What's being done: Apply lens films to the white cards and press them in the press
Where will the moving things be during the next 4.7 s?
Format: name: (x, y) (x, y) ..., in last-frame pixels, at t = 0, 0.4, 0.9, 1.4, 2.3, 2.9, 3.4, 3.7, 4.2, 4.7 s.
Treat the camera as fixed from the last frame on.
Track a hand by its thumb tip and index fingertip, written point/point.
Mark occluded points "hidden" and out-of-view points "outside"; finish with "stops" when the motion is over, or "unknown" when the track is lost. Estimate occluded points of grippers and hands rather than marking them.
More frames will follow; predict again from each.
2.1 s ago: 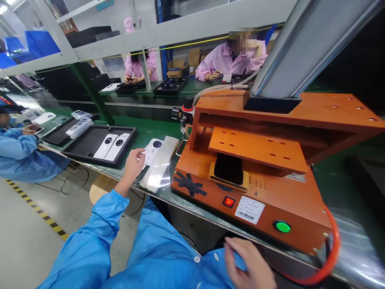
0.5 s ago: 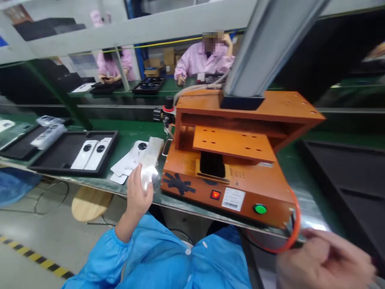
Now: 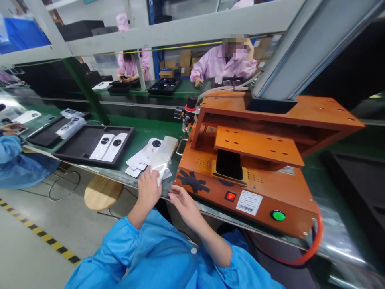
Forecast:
stack of clear plastic sleeves: (162, 158) (161, 170) (154, 185) (153, 195) (121, 189) (140, 130) (140, 132) (143, 132) (149, 133) (149, 133)
single clear plastic sleeve: hidden hidden (159, 188) (160, 199) (178, 217) (174, 204) (176, 211) (167, 196) (168, 179) (164, 190)
left hand: (189, 178)/(189, 172) (181, 202)/(184, 192) (175, 198)/(176, 191) (181, 199)/(188, 200) (149, 189)/(163, 179) (174, 133)/(170, 134) (170, 135)/(167, 136) (169, 135)/(167, 131) (178, 161)/(182, 158) (188, 201)/(184, 188)
right hand: (199, 192)/(199, 185) (187, 184)/(188, 192) (192, 194)/(189, 199) (201, 205)/(201, 214) (229, 230)/(223, 237) (217, 214)/(209, 215) (221, 217)/(212, 217) (210, 217)/(202, 213) (197, 210)/(195, 197) (197, 224)/(190, 217)

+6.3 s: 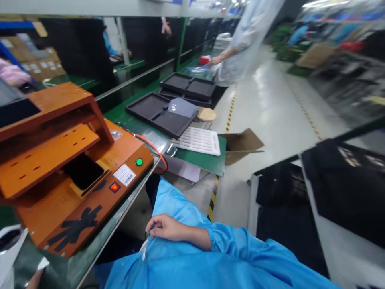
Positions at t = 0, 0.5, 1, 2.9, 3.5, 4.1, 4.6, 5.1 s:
open cardboard box: (239, 145) (239, 145) (239, 145) (255, 150) (236, 163) (235, 193) (200, 197) (204, 203)
right hand: (180, 230)/(178, 228) (201, 206)/(202, 205) (233, 182)/(232, 183) (276, 190)/(271, 190) (254, 207)/(256, 205) (231, 203)/(233, 199) (187, 196)/(189, 191) (222, 206)/(229, 212)

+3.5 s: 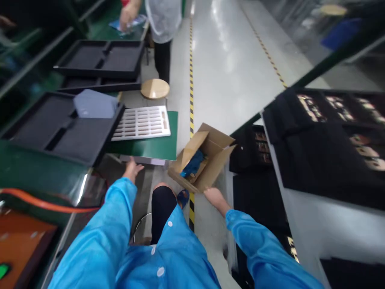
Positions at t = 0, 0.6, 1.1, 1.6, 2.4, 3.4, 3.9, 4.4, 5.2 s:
open cardboard box: (202, 159) (206, 198) (173, 213) (178, 221) (144, 233) (144, 233) (167, 227) (183, 223) (176, 247)
clear plastic scrap: (82, 189) (82, 189) (82, 189) (82, 189) (62, 199) (158, 218) hidden hidden hidden
left hand: (169, 152)/(169, 155) outside/(146, 277) outside/(141, 285) (148, 274)/(154, 265) (143, 273)/(151, 264) (147, 269)/(153, 263) (156, 275)/(160, 272) outside outside
right hand: (232, 192)/(234, 189) (210, 199)/(211, 194) (165, 211)/(166, 205) (199, 212)/(207, 215) (127, 178)/(129, 170) (194, 203)/(196, 199) unknown

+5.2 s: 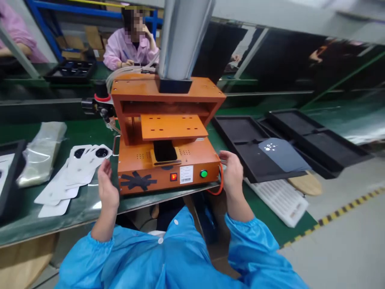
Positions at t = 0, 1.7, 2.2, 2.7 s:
orange press machine: (168, 136) (186, 140) (188, 148) (205, 149)
left hand: (133, 169)/(140, 157) (145, 155)/(157, 153) (146, 163)/(158, 156) (146, 160)/(159, 154)
right hand: (260, 152)/(250, 152) (245, 158)/(243, 155) unknown

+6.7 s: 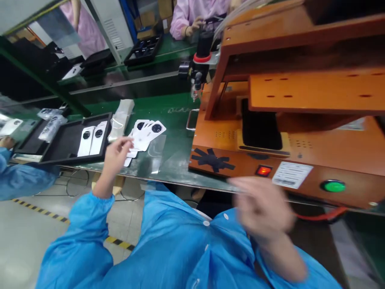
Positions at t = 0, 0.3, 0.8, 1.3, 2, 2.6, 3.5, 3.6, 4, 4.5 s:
single clear plastic sleeve: (155, 161) (162, 160) (170, 162) (169, 162) (172, 161) (171, 156) (165, 156) stops
white card with black lens: hidden hidden hidden hidden hidden (145, 140) (160, 182) stops
left hand: (161, 138)/(164, 137) (188, 174)/(185, 158) (194, 164)/(196, 158) (192, 161)/(193, 162) (197, 170)/(195, 151) (184, 140)/(174, 132) (181, 184)/(183, 183) (181, 183)/(184, 182) (173, 178)/(170, 175) (172, 170)/(174, 176)

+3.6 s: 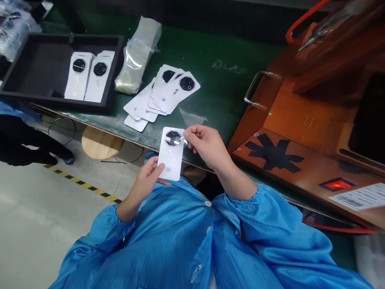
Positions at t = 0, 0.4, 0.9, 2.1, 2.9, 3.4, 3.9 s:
left hand: (199, 160)/(197, 158) (188, 152)/(183, 146) (192, 142)/(191, 149) (188, 142)/(190, 142) (199, 159)/(199, 163) stops
right hand: (210, 130)/(215, 135) (204, 137)/(206, 138) (200, 142)/(203, 137) (196, 135)/(200, 141) (211, 133)/(211, 139) stops

